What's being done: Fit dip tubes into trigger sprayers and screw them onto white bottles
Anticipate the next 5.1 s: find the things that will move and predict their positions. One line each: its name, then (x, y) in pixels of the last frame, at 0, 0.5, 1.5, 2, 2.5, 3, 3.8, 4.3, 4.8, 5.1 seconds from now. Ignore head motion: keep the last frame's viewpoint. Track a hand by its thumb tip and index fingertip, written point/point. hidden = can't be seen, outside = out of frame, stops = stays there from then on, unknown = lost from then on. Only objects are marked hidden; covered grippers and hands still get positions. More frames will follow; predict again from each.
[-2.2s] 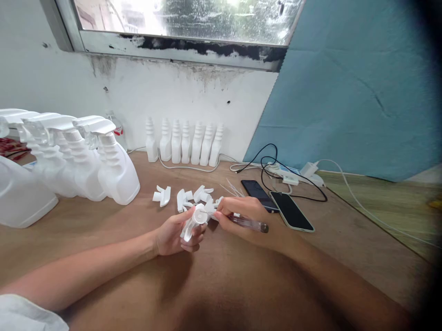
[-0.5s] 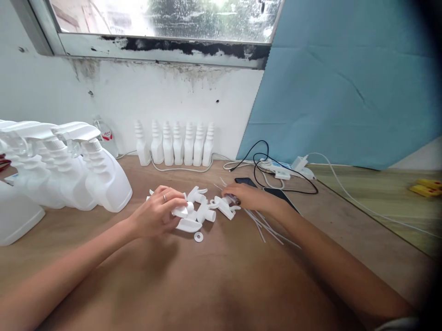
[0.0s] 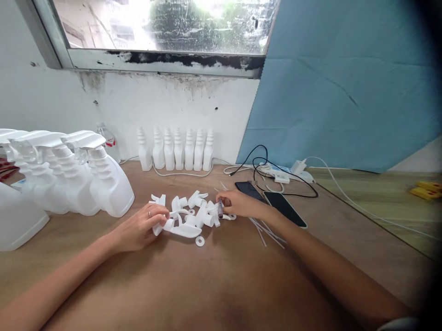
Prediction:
clear-handled screwdriver: (220, 207) (231, 206) (224, 210) stops
white trigger sprayer head: (163, 224) (155, 222) (155, 230) stops
white plastic bottle: (18, 219) (18, 219) (18, 219) (18, 219) (131, 195) (218, 184) (241, 175) (219, 154) (212, 161) (215, 159)
white trigger sprayer head: hidden hidden hidden hidden (179, 122) (273, 123) (289, 108) (321, 97) (358, 85) (385, 77)
left hand: (158, 226)/(164, 227) (148, 226)/(150, 231) unknown
right hand: (222, 209)/(218, 206) (235, 201)/(224, 202) (229, 201)/(218, 195) (233, 191)/(225, 188) (217, 185)/(203, 174) (260, 139)/(250, 146) (292, 119)/(279, 115) unknown

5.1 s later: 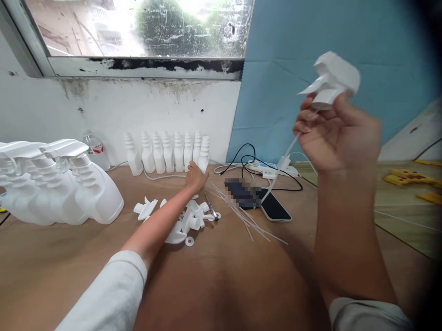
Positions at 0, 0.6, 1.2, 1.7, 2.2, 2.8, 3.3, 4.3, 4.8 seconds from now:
clear-handled screwdriver: (211, 209) (211, 209) (211, 209) (211, 209) (209, 206) (212, 170) (197, 196) (199, 189) (191, 209)
white plastic bottle: (202, 160) (191, 161) stops
white trigger sprayer head: (333, 79) (193, 167) (180, 184) (169, 178) (158, 179) (170, 186) (175, 190) stops
thin translucent dip tube: (285, 158) (217, 204) (208, 214) (217, 209) (213, 232) stops
left hand: (210, 172)/(197, 164) (186, 156)/(191, 169) (187, 177)/(188, 185) (171, 169)/(174, 175) (167, 161)/(167, 177) (175, 168)/(174, 183) (179, 170)/(178, 187) (179, 172)/(175, 189) (177, 170)/(174, 188)
right hand: (334, 97)/(320, 95) (201, 169)/(202, 177) (183, 180)/(196, 191) (205, 174)/(208, 172) (206, 199)/(207, 198) (204, 161)/(200, 170) (187, 191)/(189, 192) (187, 189)/(193, 192) (187, 199)/(190, 204)

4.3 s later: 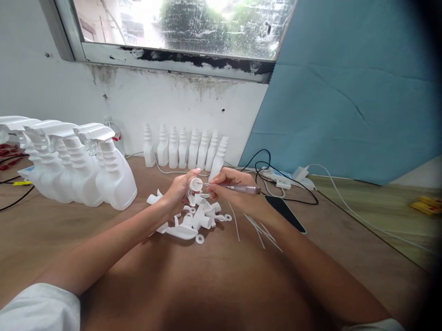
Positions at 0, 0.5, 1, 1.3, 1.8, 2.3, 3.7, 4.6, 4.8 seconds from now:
clear-handled screwdriver: (238, 188) (228, 206) (239, 202) (235, 208) (248, 195) (244, 184) (231, 185) (226, 197) (226, 200)
white trigger sprayer head: (195, 188) (196, 185) (197, 185) (195, 185) (197, 185) (196, 184) (190, 180) (189, 183) (187, 187)
left hand: (202, 169)/(195, 185) (201, 167)/(194, 184) (200, 164)/(195, 183) (199, 164)/(192, 183) (202, 166)/(196, 185) (202, 166)/(197, 183) (199, 171)/(189, 181) (198, 186)/(190, 186) (194, 190)/(187, 192)
right hand: (211, 186)/(216, 190) (210, 197)/(213, 202) (212, 190)/(216, 196) (212, 193)/(218, 201) (216, 191)/(219, 196) (217, 184)/(222, 187) (210, 187)/(216, 190) (227, 199)/(220, 200) (230, 202)/(221, 203)

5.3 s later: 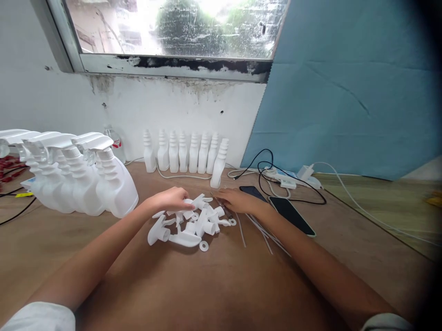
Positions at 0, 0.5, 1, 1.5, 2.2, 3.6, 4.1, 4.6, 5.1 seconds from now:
white trigger sprayer head: (186, 202) (180, 209) stops
white plastic bottle: (118, 187) (118, 187) (119, 186) (131, 187) (252, 177) (197, 181) (200, 165) (203, 169) (205, 168)
white trigger sprayer head: (95, 143) (95, 143) (96, 142) (141, 135) (314, 105) (424, 76) (376, 93) (341, 105) (313, 114)
thin translucent dip tube: hidden hidden hidden hidden hidden (302, 125) (298, 145) (293, 167) (288, 193)
left hand: (195, 208)/(184, 209) (150, 184)/(142, 188) (125, 192)/(105, 190) (130, 196)/(118, 184) (232, 200)/(228, 178) (187, 173)/(194, 168) (202, 169)/(193, 160) (208, 176)/(198, 165) (208, 164)/(194, 163)
right hand: (226, 202)/(212, 199) (227, 196)/(217, 190) (230, 189)/(221, 187) (221, 184)/(216, 185) (302, 130)/(280, 136) (402, 101)/(398, 80) unknown

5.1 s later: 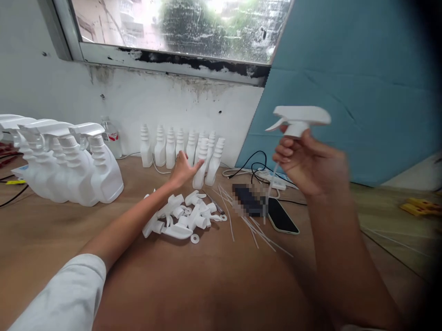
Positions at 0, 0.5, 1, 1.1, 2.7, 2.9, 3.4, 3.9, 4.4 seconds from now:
clear-handled screwdriver: (218, 208) (218, 208) (218, 208) (218, 208) (243, 177) (231, 178) (222, 188) (232, 184) (236, 173)
white plastic bottle: (200, 165) (201, 155) stops
white trigger sprayer head: (300, 119) (207, 167) (195, 160) (193, 159) (196, 170) stops
thin translucent dip tube: (270, 187) (239, 213) (239, 213) (240, 223) stops
left hand: (204, 161)/(190, 159) (217, 158)/(207, 175) (199, 144)/(200, 160) (196, 143)/(198, 159) (199, 147)/(201, 168) (200, 148)/(202, 170) (199, 149)/(201, 171) (197, 154)/(200, 171) (200, 148)/(200, 169)
right hand: (301, 130)/(286, 130) (212, 171)/(220, 182) (217, 175)/(219, 175) (218, 179)/(220, 178) (229, 169)/(219, 177) (220, 177)/(217, 174) (217, 184)/(220, 188) (218, 176)/(225, 186) (225, 170)/(228, 174)

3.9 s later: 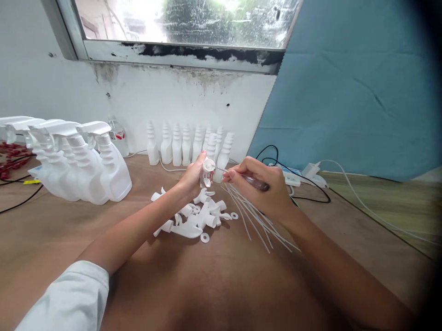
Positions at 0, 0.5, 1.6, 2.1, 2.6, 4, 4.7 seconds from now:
clear-handled screwdriver: (249, 180) (251, 167) (232, 195) (229, 201) (228, 208) stops
white trigger sprayer head: (208, 169) (210, 167) (192, 184) (188, 187) (185, 183) stops
white plastic bottle: (115, 173) (115, 173) (115, 173) (115, 173) (115, 166) (259, 167) (258, 182)
white trigger sprayer with dip tube: (96, 129) (96, 129) (96, 129) (96, 129) (96, 128) (333, 93) (336, 89)
left hand: (206, 149)/(210, 167) (210, 143)/(210, 165) (201, 180)/(195, 179) (198, 179)/(193, 180) (134, 169)/(121, 155) (228, 189)/(250, 168) (253, 192)/(242, 168)
right hand: (231, 172)/(239, 182) (239, 165)/(241, 170) (234, 197)/(228, 201) (234, 203)/(219, 199) (237, 191)/(229, 188) (312, 123)/(283, 126) (329, 120)/(293, 121)

